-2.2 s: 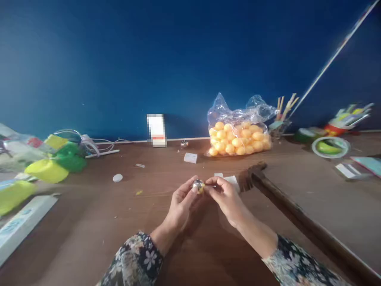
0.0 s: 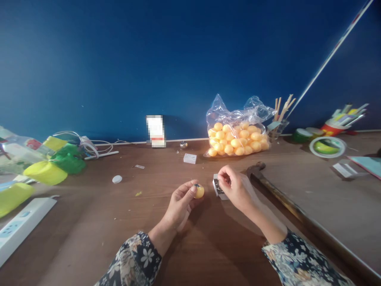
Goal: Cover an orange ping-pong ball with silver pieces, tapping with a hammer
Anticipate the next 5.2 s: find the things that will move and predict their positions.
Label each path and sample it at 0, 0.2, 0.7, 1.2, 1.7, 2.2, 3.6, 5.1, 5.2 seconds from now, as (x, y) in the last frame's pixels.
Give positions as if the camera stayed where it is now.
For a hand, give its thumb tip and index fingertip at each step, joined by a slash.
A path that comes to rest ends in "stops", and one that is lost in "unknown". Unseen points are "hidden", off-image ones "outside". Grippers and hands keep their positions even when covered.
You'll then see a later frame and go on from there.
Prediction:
silver thumbtack: (218, 176) (209, 185) (203, 187) stops
right hand: (220, 177)/(219, 179) (210, 184)/(212, 187) (205, 187)/(205, 189) (203, 189)/(204, 190) (203, 189)/(205, 191) stops

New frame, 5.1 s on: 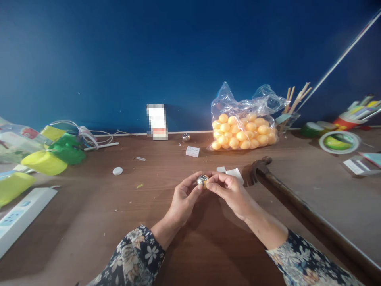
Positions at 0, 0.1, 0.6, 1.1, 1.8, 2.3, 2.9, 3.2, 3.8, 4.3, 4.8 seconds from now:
left hand: (202, 185)/(201, 174) (202, 185)/(202, 174) (203, 186)/(202, 174) (203, 186)/(202, 174) (204, 186)/(203, 174) (204, 187)/(203, 175) (204, 187)/(204, 175) (204, 187)/(203, 175) (202, 184)/(199, 175) (202, 186)/(200, 174) (194, 178)/(193, 172)
right hand: (208, 183)/(208, 186) (207, 183)/(208, 187) (207, 184)/(208, 187) (207, 185)/(208, 187) (207, 186)/(210, 187) (208, 187)/(211, 188) (207, 185)/(211, 187) (207, 184)/(217, 181) (203, 189)/(207, 179) (204, 189)/(205, 178) (227, 165)/(226, 163)

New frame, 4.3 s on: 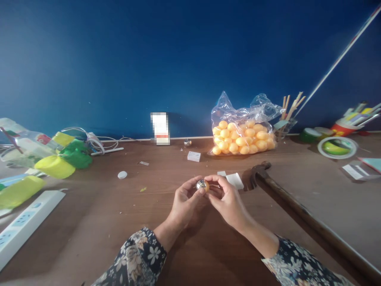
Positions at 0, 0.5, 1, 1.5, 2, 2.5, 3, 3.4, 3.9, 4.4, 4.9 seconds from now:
silver thumbtack: hidden hidden hidden hidden (225, 169) (210, 182) stops
left hand: (204, 189)/(201, 178) (196, 182)/(195, 176) (198, 182)/(201, 179) (195, 180)/(201, 179) (193, 181)/(198, 178) (195, 181)/(198, 175) (195, 182)/(198, 179) (199, 184)/(198, 175) (199, 185)/(198, 178) (200, 186)/(197, 176) (195, 181)/(197, 178)
right hand: (205, 192)/(206, 181) (227, 169)/(226, 167) (228, 179)/(226, 180) (227, 174)/(226, 178) (227, 170)/(226, 171) (211, 181)/(210, 182) (210, 185)/(208, 186) (210, 184)/(209, 184) stops

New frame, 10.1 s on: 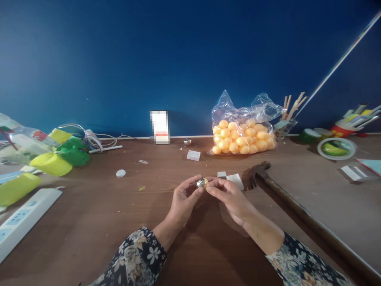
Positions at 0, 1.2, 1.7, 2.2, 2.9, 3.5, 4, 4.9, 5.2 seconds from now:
left hand: (203, 189)/(200, 177) (203, 189)/(201, 178) (204, 190)/(202, 179) (206, 190)/(202, 179) (203, 187)/(200, 176) (199, 185)/(200, 178) (199, 185)/(199, 176) (189, 176)/(198, 182) (192, 177)/(200, 182)
right hand: (208, 187)/(209, 191) (207, 188)/(208, 191) (208, 190)/(210, 192) (208, 189)/(210, 190) (207, 186)/(209, 183) (204, 191)/(204, 182) (205, 191)/(205, 180) (226, 180)/(224, 182) (226, 179)/(225, 184)

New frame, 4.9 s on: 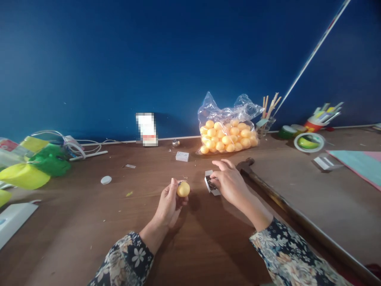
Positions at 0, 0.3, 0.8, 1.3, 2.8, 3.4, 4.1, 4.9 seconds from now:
silver thumbtack: hidden hidden hidden hidden hidden hidden (209, 171) (198, 182)
left hand: (176, 179)/(186, 184) (179, 179)/(187, 184) (179, 180)/(187, 184) (179, 180)/(188, 184) (179, 179)/(188, 183) (180, 180)/(187, 180) (178, 179)/(187, 180) (182, 183)/(187, 180)
right hand: (214, 179)/(212, 182) (213, 179)/(213, 183) (214, 176)/(212, 180) (213, 178)/(212, 184) (213, 179)/(213, 184) (209, 178)/(210, 182) (212, 170)/(210, 171) (200, 180)/(200, 179)

